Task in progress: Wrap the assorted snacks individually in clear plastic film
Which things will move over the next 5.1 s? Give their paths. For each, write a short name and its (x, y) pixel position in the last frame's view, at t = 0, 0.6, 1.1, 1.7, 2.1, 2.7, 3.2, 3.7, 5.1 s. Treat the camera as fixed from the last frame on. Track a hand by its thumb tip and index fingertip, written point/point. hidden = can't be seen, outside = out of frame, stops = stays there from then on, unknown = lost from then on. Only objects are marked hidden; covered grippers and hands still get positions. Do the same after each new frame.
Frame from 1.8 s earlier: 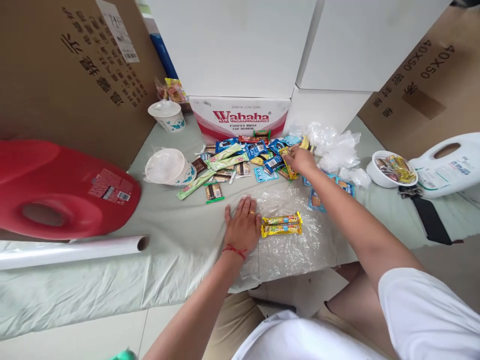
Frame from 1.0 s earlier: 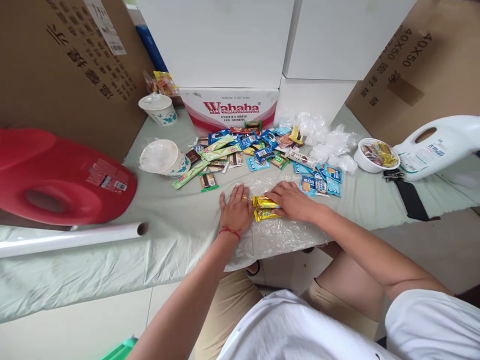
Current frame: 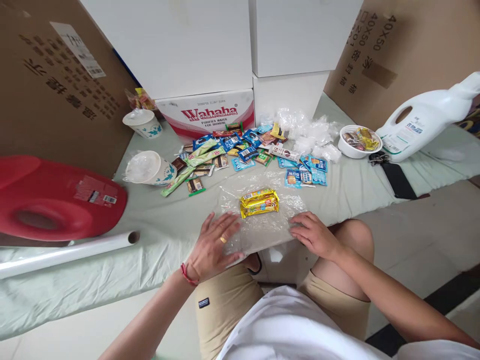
bundle of yellow snack bars: (259, 204) (259, 204) (259, 204) (250, 201) (260, 198) (264, 201) (267, 201) (268, 209) hidden
clear plastic film sheet: (263, 215) (256, 196) (256, 196) (260, 198) (274, 198) (281, 204) (279, 208) (269, 206) hidden
left hand: (239, 249)/(241, 225) (225, 202)/(221, 207) (234, 203)/(221, 182) (233, 201)/(233, 203) (245, 193)/(243, 195) (262, 202)/(261, 199) (263, 202)/(265, 196) (263, 206)/(266, 199) (243, 227)/(245, 221)
right hand: (294, 234)/(289, 234) (286, 183)/(285, 184) (245, 186)/(240, 177) (250, 211)/(242, 212) (251, 214)/(242, 212) (299, 181)/(291, 179) (286, 222)/(275, 211) (261, 204)/(263, 202) unknown

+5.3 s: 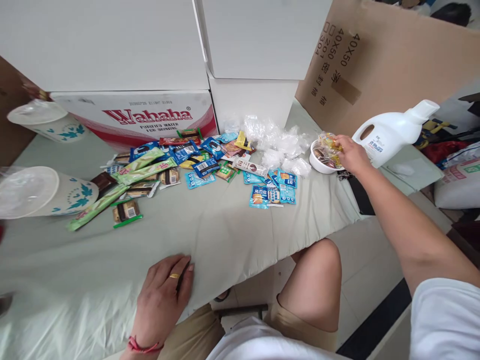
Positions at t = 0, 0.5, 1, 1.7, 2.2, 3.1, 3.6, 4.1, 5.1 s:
bundle of yellow snack bars: (330, 148) (321, 209) (266, 229) (257, 228) (272, 222) (324, 146) (330, 146) stops
clear plastic film sheet: (329, 147) (312, 211) (266, 229) (257, 228) (272, 222) (324, 146) (330, 146) stops
small crumpled plastic film: hidden hidden hidden hidden hidden hidden (301, 165) (296, 165) (252, 202)
left hand: (190, 269)/(193, 260) (260, 227)/(254, 201) (248, 229)/(251, 228) (261, 253)/(262, 229) (230, 256)/(238, 244) (171, 274)/(171, 263) (170, 274)/(173, 264) (170, 275)/(172, 265) (221, 197)/(220, 198)
right hand: (339, 154)/(333, 146) (341, 215)/(338, 199) (272, 232)/(279, 227) (264, 227)/(265, 217) (278, 221)/(280, 209) (318, 155)/(317, 141) (324, 154)/(321, 146) (300, 175)/(300, 168) (257, 189)/(262, 194)

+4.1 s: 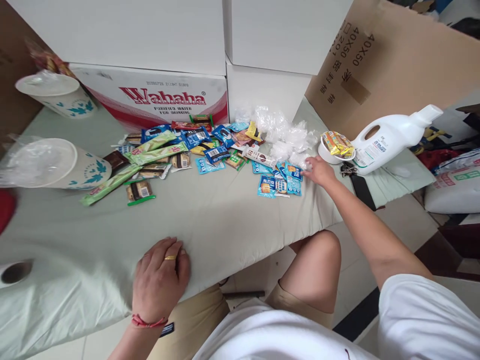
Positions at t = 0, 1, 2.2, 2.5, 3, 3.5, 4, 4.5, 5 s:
small crumpled plastic film: (301, 160) (260, 191) (252, 195) (249, 195) (249, 193) (243, 195) (251, 189) (252, 186) (245, 184)
left hand: (184, 252)/(185, 244) (234, 183)/(232, 184) (252, 198)/(247, 203) (250, 197)/(247, 196) (245, 191)/(238, 196) (246, 191)/(238, 196) (248, 195)/(243, 194) (244, 193)/(238, 194) (231, 184)/(214, 180)
right hand: (306, 169)/(306, 163) (268, 177)/(271, 183) (261, 184)/(259, 184) (248, 195)/(252, 198) (258, 186)/(259, 193) (248, 199)/(246, 202) (255, 189)/(257, 195) (264, 181)/(260, 181) (262, 184)/(263, 189)

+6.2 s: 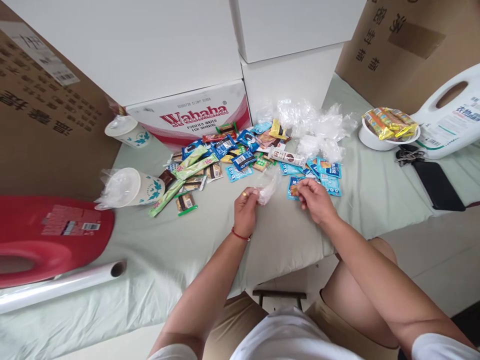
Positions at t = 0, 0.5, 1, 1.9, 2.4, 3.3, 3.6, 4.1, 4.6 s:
small crumpled plastic film: (267, 188) (273, 188) (278, 182) (254, 198) (254, 198) (254, 198) (254, 198) hidden hidden
white paper cup with teal print: (135, 188) (135, 188) (135, 188) (128, 192) (217, 190) (297, 210) (300, 212) (344, 182) (418, 37)
wad of clear plastic film: (117, 189) (117, 189) (117, 189) (107, 194) (178, 200) (281, 208) (273, 203) (256, 194) (256, 194)
left hand: (259, 191)/(262, 195) (268, 195)/(265, 196) (257, 190)/(253, 194) (165, 185)/(149, 186) (227, 211)/(226, 205) (288, 213)/(278, 192) (291, 213)/(284, 196) (241, 215)/(212, 200) (210, 251)/(208, 241)
right hand: (292, 184)/(295, 190) (293, 182)/(289, 186) (294, 189)/(295, 188) (298, 186)/(297, 186) (292, 200)/(284, 188) (303, 191)/(285, 190) (303, 200)/(288, 191) (360, 168)/(337, 166) (426, 31)/(393, 59)

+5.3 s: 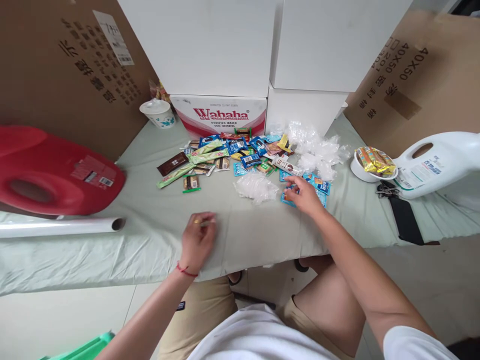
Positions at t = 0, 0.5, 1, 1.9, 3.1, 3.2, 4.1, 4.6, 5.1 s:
wad of clear plastic film: (257, 187) (292, 171) (315, 154) hidden hidden hidden hidden hidden hidden
crinkled clear plastic film: hidden hidden hidden (271, 186) (267, 184) (263, 184) (311, 189) (310, 189) (323, 191)
left hand: (215, 219)/(214, 214) (285, 183)/(288, 154) (254, 180)/(253, 183) (269, 198)/(262, 187) (259, 190)/(257, 190) (259, 190)/(256, 191) (294, 139)/(285, 136) (302, 175)/(296, 174) (288, 152)/(282, 150)
right hand: (284, 190)/(284, 181) (289, 178)/(292, 162) (332, 158)/(336, 159) (275, 190)/(280, 192) (299, 171)/(299, 174) (298, 177)/(298, 178) (310, 190)/(310, 191) (311, 195)/(311, 199) (321, 191)/(321, 194)

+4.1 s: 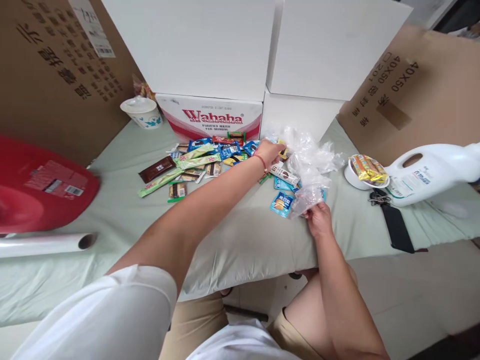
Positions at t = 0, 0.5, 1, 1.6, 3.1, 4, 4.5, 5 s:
crinkled clear plastic film: (307, 198) (307, 198) (321, 201) (277, 206) (278, 212) (277, 214) (267, 197) (251, 205)
left hand: (290, 146)/(281, 143) (299, 184)/(292, 182) (284, 160)/(278, 157) (260, 200)/(255, 204) (254, 196)/(245, 190) (277, 208)/(271, 208) (233, 182)/(229, 188) (230, 207)/(226, 208)
right hand: (306, 199)/(306, 199) (308, 205)/(308, 209) (319, 202)/(318, 203) (296, 207)/(297, 210) (297, 209)/(299, 214) (284, 217)/(283, 211) (297, 216)/(294, 207) (271, 239)/(256, 226)

